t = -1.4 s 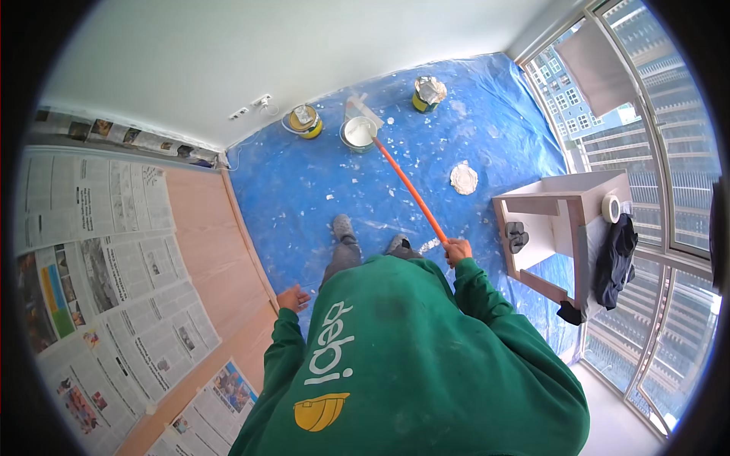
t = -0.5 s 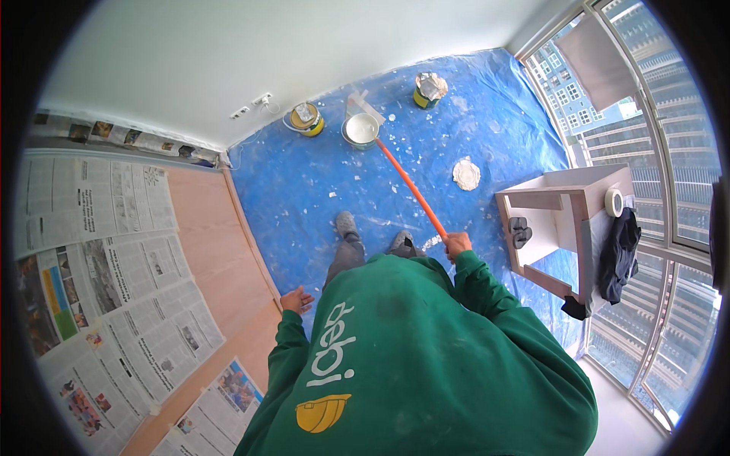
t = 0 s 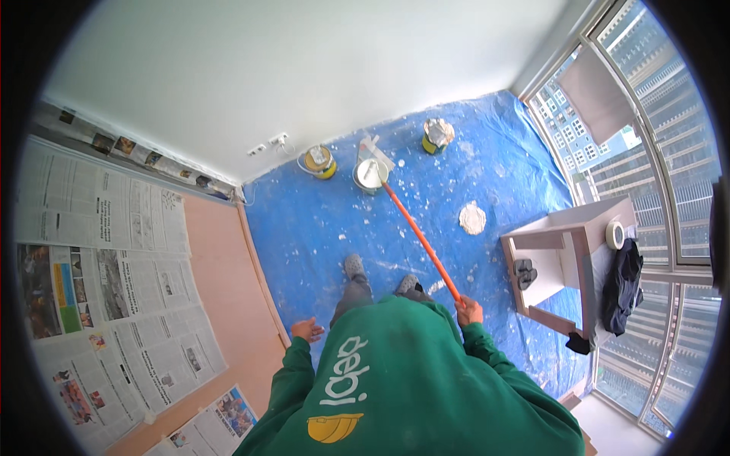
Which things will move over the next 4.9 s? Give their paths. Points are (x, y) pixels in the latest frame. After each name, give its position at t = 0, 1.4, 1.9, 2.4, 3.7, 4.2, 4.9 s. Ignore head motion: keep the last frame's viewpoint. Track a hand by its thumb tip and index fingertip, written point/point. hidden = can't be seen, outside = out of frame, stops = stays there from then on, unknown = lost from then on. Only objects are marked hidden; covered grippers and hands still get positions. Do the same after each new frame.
paint roller with orange pole: (423, 241) (396, 50) (374, 71) (376, 54) hidden outside (405, 116)
left hand: (313, 318)/(312, 321) (434, 123)/(437, 124) (393, 100)/(398, 104) (394, 83)/(400, 94) (298, 229)/(300, 237) (303, 238)/(305, 245) (403, 179)/(413, 185)
right hand: (457, 301)/(459, 299) (462, 262)/(444, 256) (441, 287)/(428, 286) (440, 270)/(428, 271) outside (442, 94)/(430, 118) (463, 304)/(459, 311)

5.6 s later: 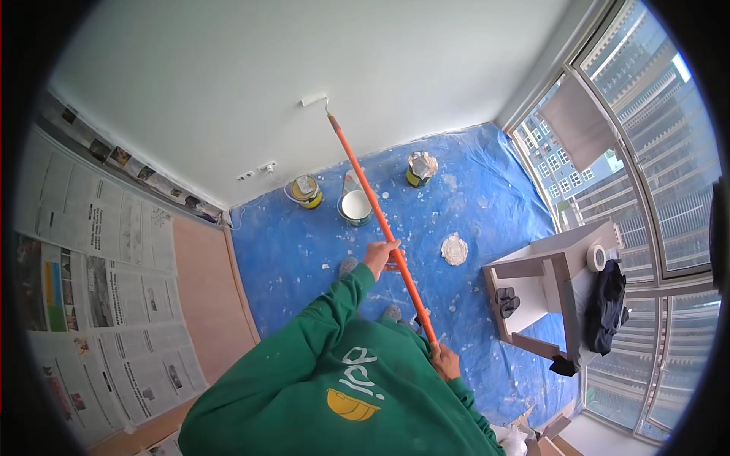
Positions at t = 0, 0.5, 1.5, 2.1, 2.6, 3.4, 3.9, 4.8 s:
paint roller with orange pole: (382, 222) (366, 215) (367, 218) (380, 201) (374, 108) outside outside (400, 59)
left hand: (398, 242)/(400, 248) (377, 220)/(377, 228) (385, 239)/(382, 246) (406, 251)/(403, 258) (403, 184)/(405, 183) (303, 254)/(302, 259) (296, 240)/(296, 245) (335, 203)/(338, 206)
right hand: (435, 344)/(435, 354) (408, 305)/(412, 322) (412, 335)/(413, 350) (429, 352)/(424, 364) (428, 299)/(419, 313) (442, 75)/(434, 115) outside (444, 245)/(438, 265)

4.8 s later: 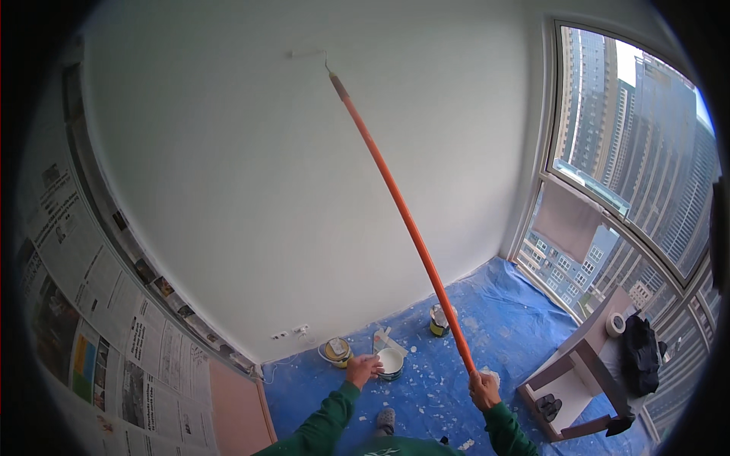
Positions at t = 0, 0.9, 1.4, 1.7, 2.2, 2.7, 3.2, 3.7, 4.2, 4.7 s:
paint roller with orange pole: (414, 231) (430, 351) (425, 370) (417, 371) (405, 369) (393, 372) (398, 378) (400, 369) (384, 293) (365, 199)
left hand: (377, 356)/(379, 359) (450, 373)/(455, 379) (440, 381)/(442, 389) (428, 374)/(429, 382) (408, 364)/(409, 372) (395, 366)/(395, 373) (413, 388)/(411, 396) (418, 396)/(418, 403) (403, 341)/(405, 350) (380, 230)/(384, 238)
right hand: (474, 371)/(473, 388) (501, 453)/outside (493, 454)/outside (476, 438)/(480, 452) (444, 412)/(451, 426) (425, 418)/(431, 432) outside outside (441, 439)/(436, 450) (414, 350)/(414, 362)

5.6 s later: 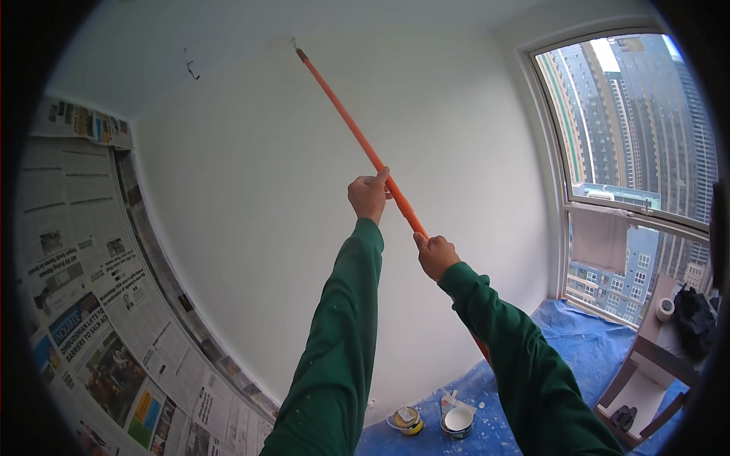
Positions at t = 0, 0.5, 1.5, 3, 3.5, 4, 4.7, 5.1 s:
paint roller with orange pole: (394, 189) (426, 281) (470, 399) (496, 448) stops
left hand: (385, 173)/(383, 186) (413, 248)/(406, 260) (473, 394)/(473, 398) outside outside outside outside outside
right hand: (418, 237)/(427, 260) (482, 382)/(488, 391) outside outside stops

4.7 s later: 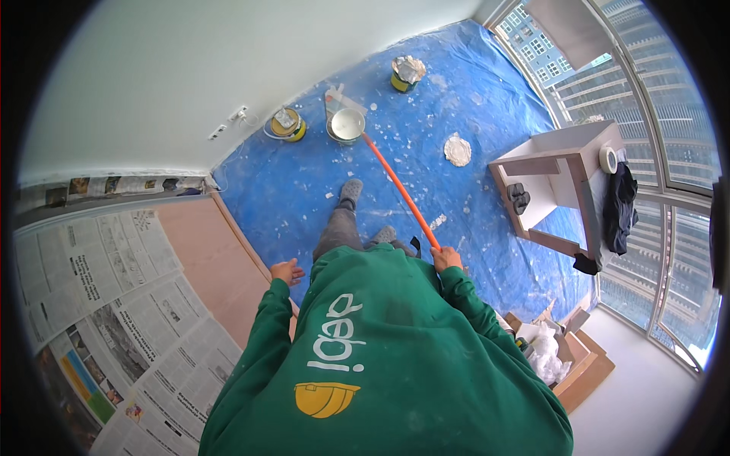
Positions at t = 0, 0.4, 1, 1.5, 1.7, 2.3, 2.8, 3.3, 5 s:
paint roller with orange pole: (401, 189) (401, 188) (414, 208) (407, 206) (405, 215) (354, 131) (275, 68) (315, 119) (324, 149)
left hand: (294, 259)/(294, 263) (296, 257)/(295, 262) (297, 256)/(296, 259) (294, 264)/(293, 267) (292, 268)/(292, 271) (364, 196)/(365, 197) (302, 85)/(313, 90) (325, 125)/(333, 129) (325, 135)/(325, 141)
right hand: (433, 249)/(439, 256) (434, 251)/(441, 256) (453, 275)/(459, 275) (442, 282)/(442, 288) (442, 294)/(447, 307) (426, 298)/(426, 298) (416, 276)/(407, 273) (426, 289)/(422, 287) (371, 221)/(377, 235)

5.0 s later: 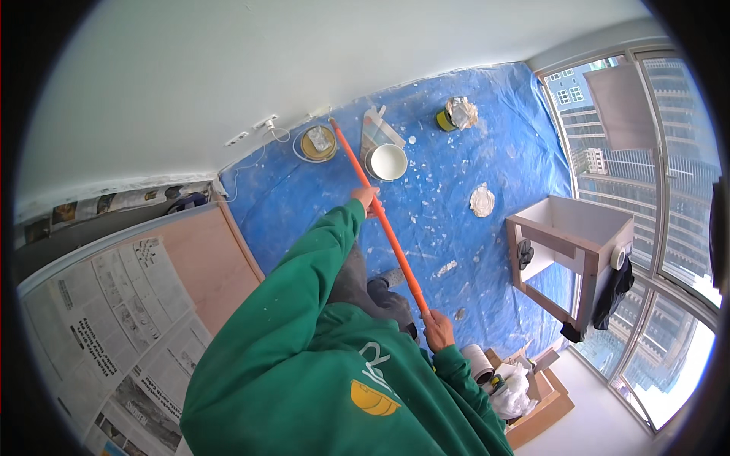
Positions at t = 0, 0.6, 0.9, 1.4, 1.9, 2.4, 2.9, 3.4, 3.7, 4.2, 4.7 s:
paint roller with orange pole: (380, 213) (404, 261) (394, 272) (378, 254) (364, 221) (364, 230) (376, 266) (374, 271) (369, 260) (360, 233) (356, 217)
left hand: (379, 190)/(376, 195) (415, 275)/(412, 276) (405, 274)/(402, 276) (381, 237)/(377, 239) (359, 184)/(357, 192) (362, 205)/(361, 209) (389, 275)/(387, 278) (383, 274)/(382, 275) (374, 251)/(372, 252) (355, 198)/(354, 205) (348, 178)/(347, 186)
right hand: (425, 313)/(423, 320) (451, 384)/(447, 385) (443, 383)/(440, 382) (426, 366)/(424, 366) (404, 321)/(404, 328) (409, 348)/(412, 351) (428, 393)/(427, 390) (427, 396)/(427, 391) (421, 384)/(422, 379) (402, 339)/(404, 342) (395, 313)/(394, 322)

